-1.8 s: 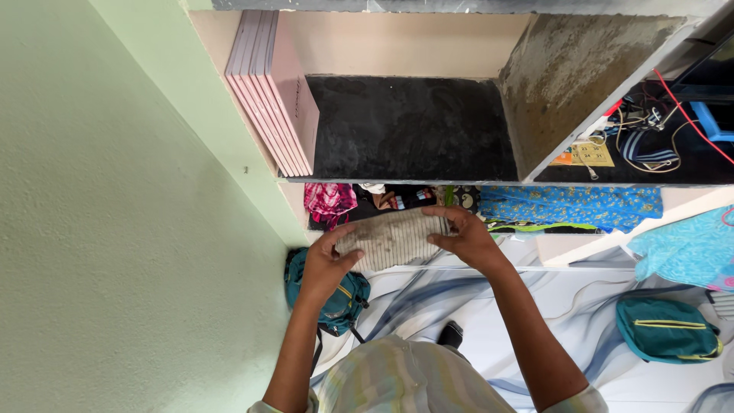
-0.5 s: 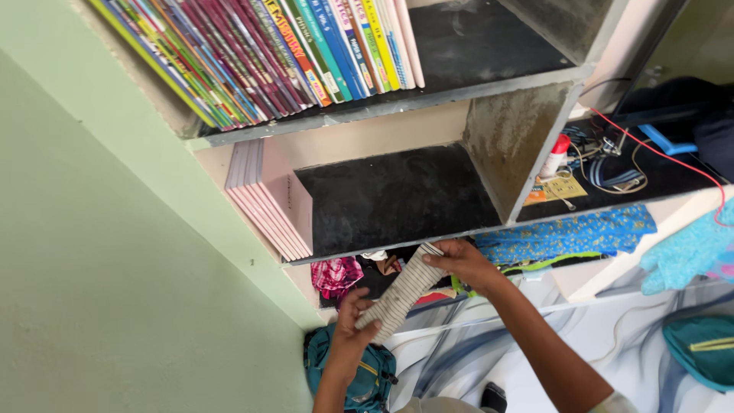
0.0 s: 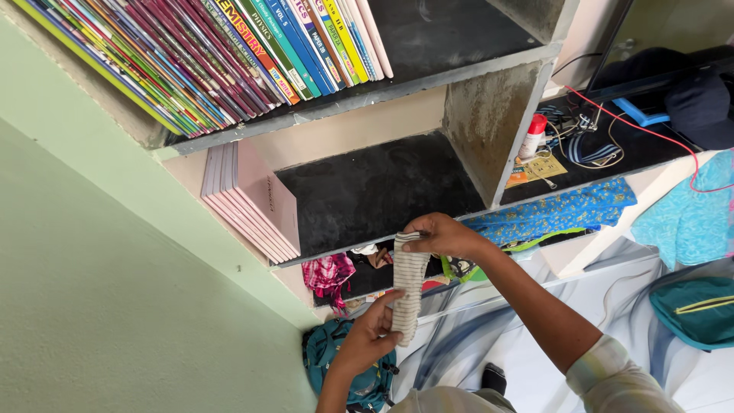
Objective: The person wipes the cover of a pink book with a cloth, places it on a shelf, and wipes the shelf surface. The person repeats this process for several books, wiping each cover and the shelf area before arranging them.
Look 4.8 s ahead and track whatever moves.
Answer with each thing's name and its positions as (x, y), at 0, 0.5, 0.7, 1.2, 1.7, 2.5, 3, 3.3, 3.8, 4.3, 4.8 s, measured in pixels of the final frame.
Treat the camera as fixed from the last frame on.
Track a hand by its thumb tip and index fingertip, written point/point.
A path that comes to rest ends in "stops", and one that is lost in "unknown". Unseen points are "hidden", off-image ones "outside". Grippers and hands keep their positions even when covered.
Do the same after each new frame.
striped grey-white cloth: (408, 287) (403, 292) (395, 284) (386, 284) (391, 301) (385, 272) (415, 222) (477, 134) (515, 115) (523, 112) (521, 116)
pink Vyshnavi notebook: (376, 37) (376, 37) (376, 37) (376, 37) (376, 37) (376, 37) (376, 37) (376, 37) (376, 37) outside outside
left hand: (402, 338)/(404, 293) (405, 332)/(397, 284) (396, 314)/(382, 269) (379, 313)/(376, 265) (379, 313)/(383, 277) (383, 288)/(371, 252) (356, 230)/(339, 201) (356, 123)/(339, 84) outside outside outside
right hand: (405, 250)/(402, 244) (412, 262)/(408, 255) (410, 307)/(402, 298) (400, 314)/(388, 304) (410, 292)/(407, 270) (390, 264)/(381, 262) (423, 218)/(416, 211) (487, 139)/(485, 124) (528, 114)/(524, 109) (536, 112)/(528, 104) (535, 115)/(526, 105)

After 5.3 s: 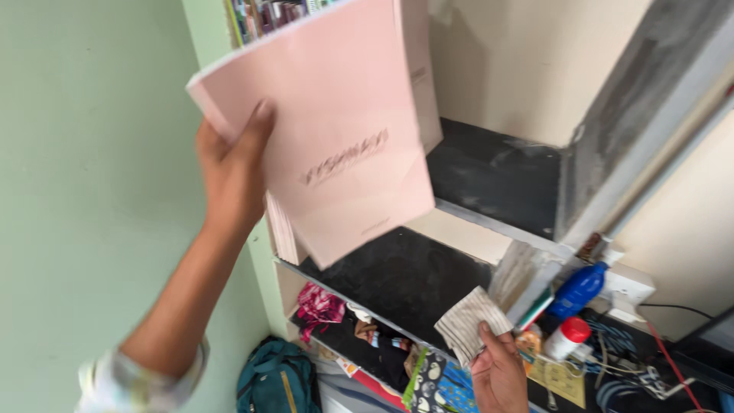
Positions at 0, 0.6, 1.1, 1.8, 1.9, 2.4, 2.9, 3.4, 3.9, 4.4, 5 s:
striped grey-white cloth: (473, 325) (334, 284) (231, 289) (296, 240) (298, 239) (320, 235) (366, 234) (415, 305) (424, 325) (294, 384) (350, 265)
pink Vyshnavi notebook: (327, 132) (284, 343) (295, 325) (258, 311) (259, 307) (274, 298) (332, 275) (350, 272) (368, 269) (367, 280) (334, 338)
left hand: (263, 120)/(260, 105) (263, 308)/(267, 306) (261, 306)/(266, 303) (216, 271)/(225, 272) (213, 269)/(223, 272) (228, 257)/(237, 256) (285, 225)/(294, 223) (298, 228)/(304, 225) (310, 225)/(316, 222) (318, 233)/(329, 230) (306, 256)/(334, 260)
right hand: (485, 326)/(484, 317) (336, 280)/(336, 266) (249, 294)/(230, 271) (292, 247)/(291, 234) (294, 245)/(296, 232) (313, 240)/(317, 229) (359, 243)/(367, 227) (408, 308)/(410, 301) (412, 325)/(412, 321) (307, 400)/(317, 370) (342, 284)/(352, 255)

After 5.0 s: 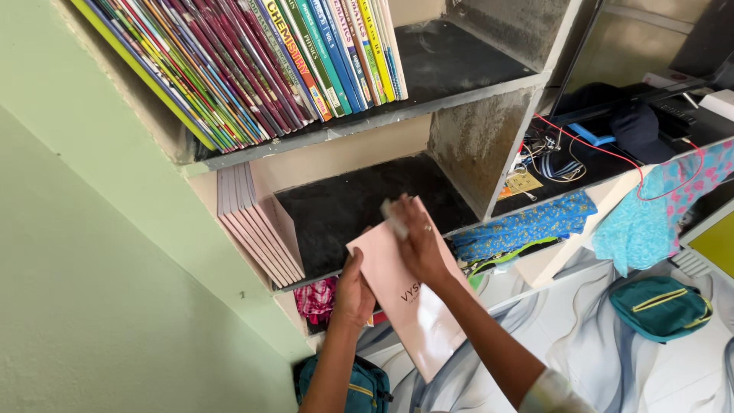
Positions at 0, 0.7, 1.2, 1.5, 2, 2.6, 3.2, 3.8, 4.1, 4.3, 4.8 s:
striped grey-white cloth: (395, 218) (394, 218) (416, 212) (425, 214) (391, 236) (387, 368) (404, 249) (382, 193) (354, 185) (322, 186) (294, 201)
pink Vyshnavi notebook: (415, 287) (390, 295) (409, 291) (397, 293) (387, 304) (370, 268) (363, 253) (344, 194) (328, 192) (309, 192) (284, 203)
left hand: (355, 248)/(369, 232) (345, 247)/(362, 233) (359, 282)/(374, 271) (329, 292)/(376, 276) (342, 275)/(367, 265) (323, 251)/(351, 241) (335, 249)/(346, 242) (322, 233)/(317, 229) (323, 231)/(317, 233) (313, 228)/(308, 232) (294, 231)/(289, 237)
right hand: (400, 238)/(392, 208) (400, 230)/(389, 232) (415, 218)/(418, 203) (423, 218)/(425, 208) (395, 252)/(392, 228) (409, 366)/(385, 362) (399, 263)/(401, 260) (373, 200)/(372, 200) (350, 194)/(347, 191) (319, 194)/(314, 187) (289, 206)/(284, 201)

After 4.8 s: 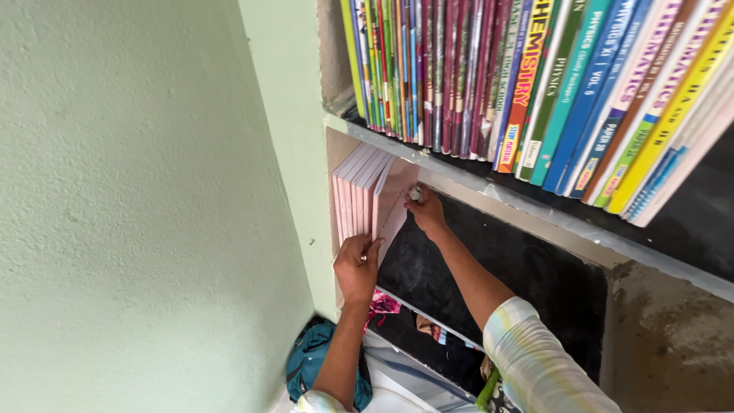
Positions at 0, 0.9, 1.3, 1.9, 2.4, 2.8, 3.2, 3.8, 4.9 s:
striped grey-white cloth: (415, 194) (402, 212) (399, 194) (405, 219) (428, 305) (429, 325) outside outside outside
pink Vyshnavi notebook: (393, 206) (382, 209) (377, 214) (358, 236) stops
pink Vyshnavi notebook: (692, 158) (692, 158) (692, 158) (692, 158) (692, 158) (692, 158) (692, 158) outside outside
left hand: (379, 238)/(369, 239) (375, 267)/(335, 249) (371, 269)/(332, 247) (365, 277)/(336, 254) (411, 300)/(418, 301) (436, 308)/(442, 301) (442, 288)/(450, 274) (438, 301)/(451, 290) outside
right hand: (406, 195)/(407, 186) (395, 224)/(411, 187) (387, 216)/(409, 162) (385, 241)/(406, 195) (436, 308)/(436, 289) (442, 325)/(441, 308) outside outside outside

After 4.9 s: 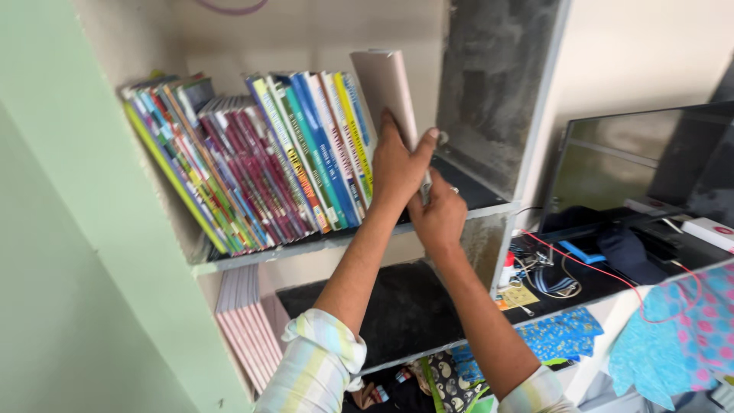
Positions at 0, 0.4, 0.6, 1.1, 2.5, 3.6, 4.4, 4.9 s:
striped grey-white cloth: (427, 184) (426, 173) (445, 165) (428, 284) hidden hidden outside outside
pink Vyshnavi notebook: (390, 109) (400, 137) (409, 170) (418, 311) outside outside outside (395, 346)
left hand: (429, 132)/(385, 107) (389, 134)/(377, 122) (385, 158)/(378, 146) (393, 294)/(384, 286) (356, 401)/(356, 390) outside/(368, 390) (389, 387)/(385, 371) (372, 335)/(366, 325)
right hand: (410, 190)/(426, 164) (450, 173)/(449, 155) (471, 155)/(465, 146) (463, 273)/(452, 274) (419, 395)/(414, 395) outside/(349, 379) (414, 336)/(409, 328) (442, 338)/(432, 346)

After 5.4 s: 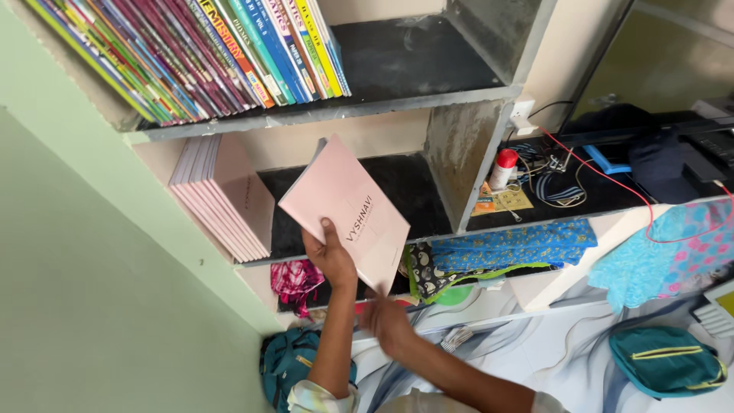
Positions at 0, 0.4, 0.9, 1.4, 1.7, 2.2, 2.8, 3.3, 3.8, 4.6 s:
pink Vyshnavi notebook: (347, 213) (370, 243) (353, 233) (325, 217) (313, 192) (278, 187) (267, 196) stops
left hand: (328, 222)/(323, 214) (331, 230)/(334, 222) (328, 279)/(329, 256) (299, 257)/(296, 246) (293, 236)/(286, 234) (277, 221)/(269, 222) (286, 237)/(251, 245) (289, 237)/(257, 252) stops
right hand: (374, 293)/(360, 297) (401, 256)/(427, 217) (391, 223)/(384, 224) (349, 210)/(350, 201) (333, 183)/(332, 176) (291, 176)/(283, 160) (293, 210)/(275, 179) (293, 214)/(275, 184) (291, 213)/(273, 188) (295, 210)/(277, 193)

